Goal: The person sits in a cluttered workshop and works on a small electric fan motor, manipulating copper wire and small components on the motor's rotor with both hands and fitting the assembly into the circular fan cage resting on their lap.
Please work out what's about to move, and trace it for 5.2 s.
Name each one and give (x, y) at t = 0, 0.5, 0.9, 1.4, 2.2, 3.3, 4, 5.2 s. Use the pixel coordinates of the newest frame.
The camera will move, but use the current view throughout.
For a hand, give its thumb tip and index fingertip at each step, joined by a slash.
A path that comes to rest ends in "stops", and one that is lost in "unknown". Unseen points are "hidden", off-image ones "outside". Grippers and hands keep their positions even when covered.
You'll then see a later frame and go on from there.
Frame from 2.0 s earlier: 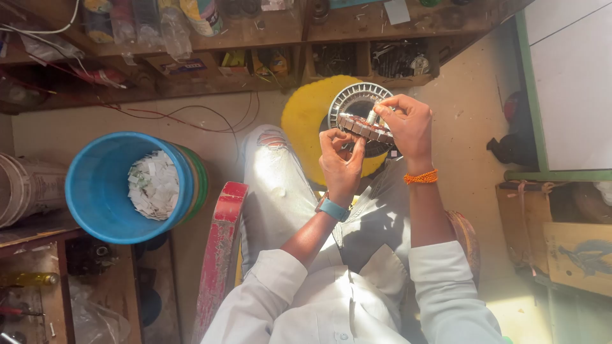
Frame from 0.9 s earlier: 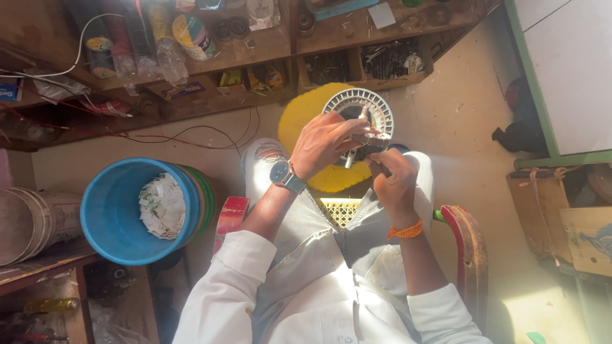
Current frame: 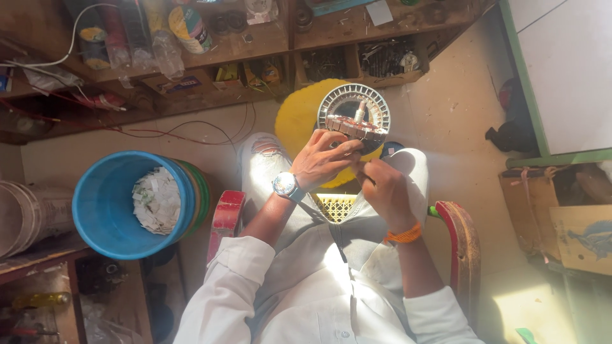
thin copper wire: (360, 159) (348, 132) (369, 113) (369, 147) (350, 134) (365, 145) (351, 142) (370, 145)
left hand: (340, 165)/(358, 158) (340, 140)/(341, 141) (349, 137)/(342, 135) (359, 140)/(371, 113) (346, 145)/(348, 145) (354, 137)/(360, 120) (347, 151)/(346, 148) (356, 140)/(369, 111)
right hand: (357, 171)/(358, 168) (362, 120)/(360, 113) (374, 111)/(376, 109) (372, 154)/(375, 148) (353, 127)/(354, 121) (369, 154)/(368, 148) (358, 134)/(362, 130) (376, 151)/(378, 146)

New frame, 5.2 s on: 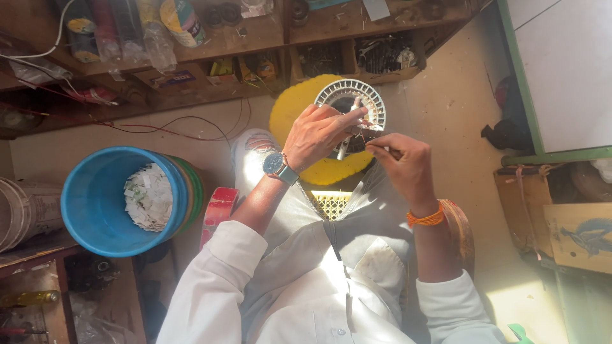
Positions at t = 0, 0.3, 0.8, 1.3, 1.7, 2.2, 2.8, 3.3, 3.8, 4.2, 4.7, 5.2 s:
fan motor stator with shaft: (356, 130) (357, 133) (347, 125) (346, 126) (355, 130) (359, 131) (359, 129) (354, 125) (345, 124) (348, 123) (358, 127) (358, 130)
thin copper wire: (364, 141) (358, 149) (350, 140) (349, 117) (377, 130) (363, 142) (367, 140) (353, 162) (346, 132) (351, 114) (373, 128) (360, 139)
left hand: (351, 136)/(363, 107) (347, 138)/(360, 119) (346, 147)/(345, 142) (339, 135)/(340, 138) (352, 146)/(352, 126) (354, 137)/(365, 111) (352, 137)/(364, 102) (342, 159)/(353, 153) (341, 141)/(341, 141) (342, 131)/(341, 134) (353, 138)/(365, 110) (355, 136)/(361, 117)
right hand: (370, 147)/(372, 143) (355, 158)/(359, 155) (359, 137)/(362, 132) (356, 113)/(355, 111) (387, 129)/(384, 126) (365, 148)/(367, 144) (371, 148)/(373, 142) (357, 171)/(358, 166) (349, 125)/(350, 117) (356, 110)/(354, 108) (381, 128)/(382, 127) (362, 146)/(365, 142)

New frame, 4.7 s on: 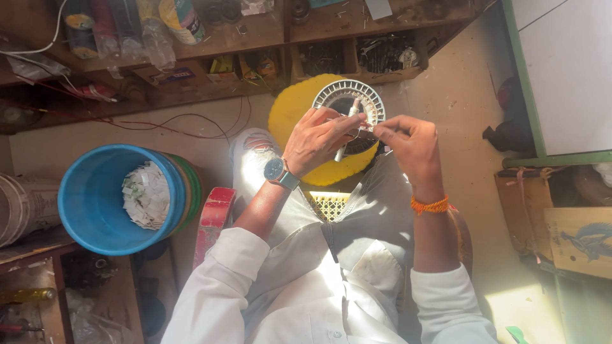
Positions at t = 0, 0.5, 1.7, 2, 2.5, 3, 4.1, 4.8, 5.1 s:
thin copper wire: (371, 131) (358, 143) (354, 142) (353, 142) (349, 159) (365, 146) (379, 116) (356, 147) (355, 152)
left hand: (351, 141)/(363, 113) (353, 139)/(359, 121) (351, 142)/(359, 124) (351, 143)/(364, 113) (335, 151)/(358, 143) (346, 158)/(345, 153) (351, 145)/(349, 122) (347, 137)/(352, 121) (347, 140)/(356, 122)
right hand: (379, 131)/(381, 130) (360, 149)/(363, 145) (355, 146)/(359, 141) (354, 150)/(356, 147) (349, 167)/(352, 163) (385, 148)/(386, 140) (391, 117)/(388, 113) (361, 155)/(359, 148) (355, 161)/(356, 156)

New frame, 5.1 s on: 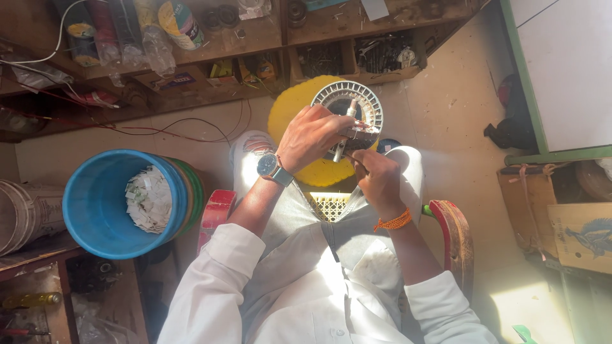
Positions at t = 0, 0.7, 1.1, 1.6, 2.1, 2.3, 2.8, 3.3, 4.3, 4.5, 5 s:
fan motor stator with shaft: (354, 133) (338, 128) (344, 127) (352, 130) (353, 132) (353, 135) (339, 129) (340, 127) (350, 132) stops
thin copper wire: (352, 152) (340, 131) (357, 114) (380, 134) (355, 157) (344, 156) (343, 147) (348, 115) (360, 150) (359, 150) (344, 156)
left hand: (344, 140)/(352, 122) (335, 147)/(333, 151) (331, 138)/(330, 135) (346, 139)/(358, 112) (344, 137)/(351, 117) (342, 141)/(354, 121) (338, 151)/(335, 151) (335, 137)/(331, 140) (342, 136)/(353, 117) (342, 139)/(356, 126) (340, 138)/(350, 115)
right hand: (352, 161)/(353, 155) (346, 117)/(347, 112) (365, 112)/(368, 109) (392, 134)/(391, 131) (360, 164)/(356, 158) (345, 166)/(346, 162) (352, 145)/(356, 141) (352, 111)/(354, 107) (364, 153)/(367, 149) (363, 154)/(365, 151) (342, 163)/(348, 162)

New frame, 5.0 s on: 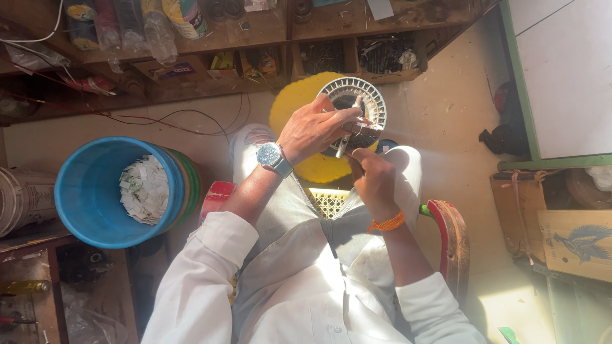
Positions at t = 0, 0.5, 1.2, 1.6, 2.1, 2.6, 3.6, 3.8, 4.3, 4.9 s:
fan motor stator with shaft: (358, 128) (349, 123) (346, 120) (350, 123) (354, 126) (347, 123) (348, 124) (350, 123) (348, 123) (354, 122)
thin copper wire: (349, 151) (351, 149) (356, 108) (373, 126) (360, 138) (350, 156) (366, 141) (359, 128) (352, 103) (391, 118)
left hand: (346, 132)/(358, 109) (344, 150)/(341, 148) (339, 128)/(333, 129) (350, 135)/(362, 109) (352, 135)/(357, 114) (341, 155)/(344, 153) (345, 146)/(342, 143) (344, 138)/(343, 137) (338, 132)/(338, 136) (350, 136)/(355, 109)
right hand: (346, 158)/(353, 157) (360, 151)/(363, 149) (365, 107)/(367, 107) (376, 125)/(381, 124) (364, 141)/(367, 136) (353, 165)/(355, 160) (399, 139)/(396, 135) (382, 118)/(382, 112) (358, 95)/(357, 93) (405, 114)/(405, 110)

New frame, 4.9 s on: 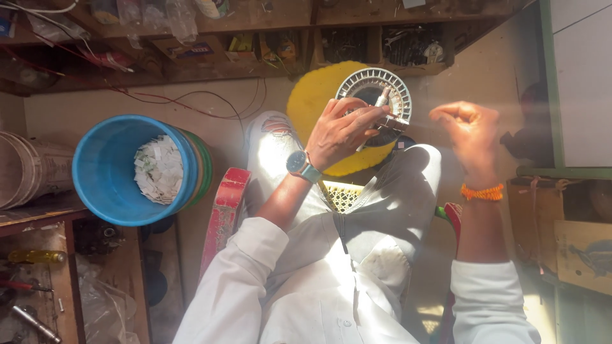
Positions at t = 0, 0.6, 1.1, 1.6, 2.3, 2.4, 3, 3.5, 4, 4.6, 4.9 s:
fan motor stator with shaft: (382, 119) (387, 122) (375, 120) (368, 120) (378, 121) (380, 121) (381, 124) (365, 119) (367, 120) (379, 125) (377, 126)
thin copper wire: (421, 117) (383, 160) (375, 149) (375, 111) (410, 125) (411, 127) (371, 151) (371, 128) (387, 110) (388, 141) (371, 145)
left hand: (376, 134)/(386, 105) (379, 130)/(390, 106) (366, 142)/(365, 137) (360, 134)/(360, 133) (376, 133)/(389, 105) (374, 132)/(392, 102) (370, 137)/(382, 126) (366, 138)/(364, 138) (355, 130)/(351, 130) (373, 132)/(388, 109) (358, 141)/(380, 132)
right hand: (436, 114)/(436, 110) (384, 167)/(390, 162) (388, 158)/(392, 156) (384, 106)/(383, 102) (419, 120)/(420, 118) (422, 126)/(422, 123) (374, 160)/(374, 152) (375, 122)/(378, 116) (393, 109)/(393, 108) (390, 144)/(392, 139) (374, 154)/(375, 150)

